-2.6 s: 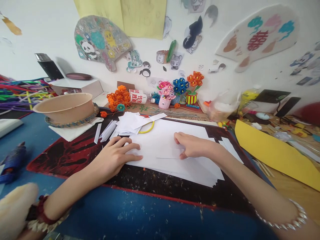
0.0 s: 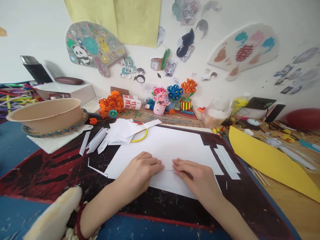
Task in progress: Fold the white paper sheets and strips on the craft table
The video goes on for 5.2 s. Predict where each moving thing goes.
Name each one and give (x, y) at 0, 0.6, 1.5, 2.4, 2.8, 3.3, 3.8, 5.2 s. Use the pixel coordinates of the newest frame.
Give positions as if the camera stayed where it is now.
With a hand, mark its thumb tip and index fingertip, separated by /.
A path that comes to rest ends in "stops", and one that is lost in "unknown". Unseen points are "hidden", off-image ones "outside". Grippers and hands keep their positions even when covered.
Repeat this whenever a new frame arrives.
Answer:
folded white paper strip: (169, 162) (167, 163) (170, 162) (166, 163) (166, 161) (163, 163) (162, 164) (166, 165)
left hand: (157, 168)/(166, 171) (159, 168)/(166, 170) (157, 176)/(174, 172) (160, 177)/(168, 177) (159, 169)/(160, 176) (136, 171)/(144, 176) (139, 173)/(149, 173) (146, 180)/(162, 179)
right hand: (177, 170)/(170, 171) (176, 167)/(169, 162) (175, 167)/(168, 166) (173, 176)/(167, 173) (169, 179)/(167, 181) (167, 177)/(165, 169) (174, 178)/(169, 180) (184, 175)/(178, 177)

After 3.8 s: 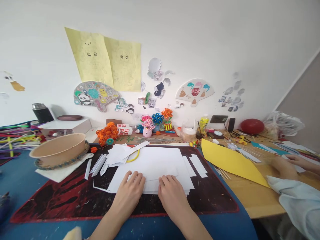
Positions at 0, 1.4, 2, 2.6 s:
left hand: (136, 183)/(144, 183) (142, 188)/(153, 185) stops
right hand: (162, 184)/(158, 187) (170, 181)/(166, 185) (174, 183)/(168, 183) (171, 183)/(168, 185)

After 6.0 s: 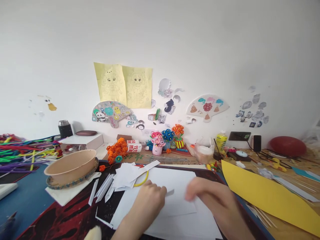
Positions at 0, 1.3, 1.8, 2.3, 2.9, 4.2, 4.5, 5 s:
folded white paper strip: (169, 203) (168, 208) (168, 208) (170, 207) (170, 191) (164, 177) (162, 181) (163, 186)
left hand: (159, 195)/(161, 199) (171, 224)/(166, 207) (171, 225)/(165, 206) (171, 223)/(164, 205) (167, 202)/(160, 202) (158, 175)/(159, 180) (158, 175)/(159, 180) (161, 177)/(162, 184)

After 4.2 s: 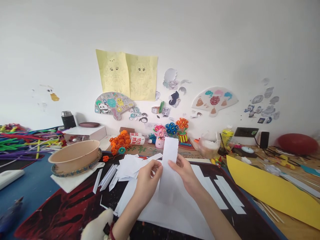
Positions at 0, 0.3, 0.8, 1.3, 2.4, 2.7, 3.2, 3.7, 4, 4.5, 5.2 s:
folded white paper strip: (169, 168) (167, 173) (168, 178) (172, 182) (172, 183) (180, 175) (175, 169) (174, 172) (180, 167) (190, 160) (183, 181)
left hand: (163, 167)/(164, 171) (163, 166)/(164, 172) (166, 168)/(166, 175) (165, 172)/(166, 179) (169, 170)/(167, 179) (170, 174)/(170, 183) (167, 169)/(165, 178) (166, 171)/(165, 177) (168, 175)/(168, 180) (170, 179)/(171, 183) (166, 173)/(172, 165)
right hand: (169, 161)/(167, 156) (167, 164)/(165, 162) (166, 164)/(166, 165) (171, 161)/(174, 161) (170, 163)/(170, 164) (178, 156)/(178, 160) (168, 165)/(170, 162) (167, 165)/(170, 165) (173, 160)/(175, 161) (183, 155)/(186, 156) (171, 165)/(172, 171)

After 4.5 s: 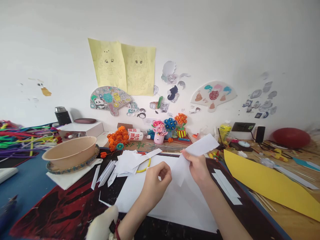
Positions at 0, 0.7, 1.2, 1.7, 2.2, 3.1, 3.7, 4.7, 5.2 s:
folded white paper strip: (189, 155) (182, 176) (183, 179) (169, 164) (166, 174) (169, 178) (176, 171) (170, 174) (169, 181)
left hand: (169, 174)/(170, 178) (165, 168)/(171, 161) (163, 166)/(169, 167) (164, 165)/(163, 173) (163, 163)/(163, 168) (164, 166)/(163, 175) (169, 172)/(170, 180) (166, 164)/(167, 171) (164, 166)/(164, 175)
right hand: (182, 150)/(185, 151) (171, 160)/(171, 166) (177, 157)/(170, 182) (181, 152)/(169, 152) (165, 162)/(163, 161) (163, 160)/(166, 165) (174, 153)/(176, 159) (171, 154)/(166, 156) (164, 159)/(166, 163)

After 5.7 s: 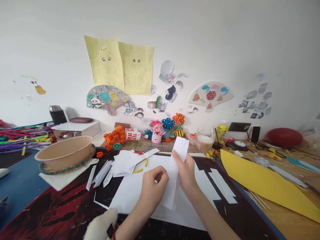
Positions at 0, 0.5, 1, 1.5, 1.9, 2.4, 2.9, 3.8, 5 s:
folded white paper strip: (174, 171) (188, 167) (158, 163) (159, 169) (159, 174) (160, 174) (161, 174) (162, 174) (169, 169)
left hand: (166, 174)/(165, 183) (168, 176)/(173, 177) (155, 159)/(156, 167) (160, 164)/(159, 169) (157, 161)/(156, 163) (159, 162)/(157, 166) (159, 161)/(158, 165) (161, 162)/(159, 167) (164, 165)/(163, 170)
right hand: (173, 151)/(174, 153) (187, 148)/(188, 150) (167, 155)/(160, 162) (160, 159)/(164, 166) (158, 164)/(157, 169) (159, 162)/(159, 167) (161, 160)/(163, 167) (164, 158)/(166, 165) (172, 153)/(175, 158)

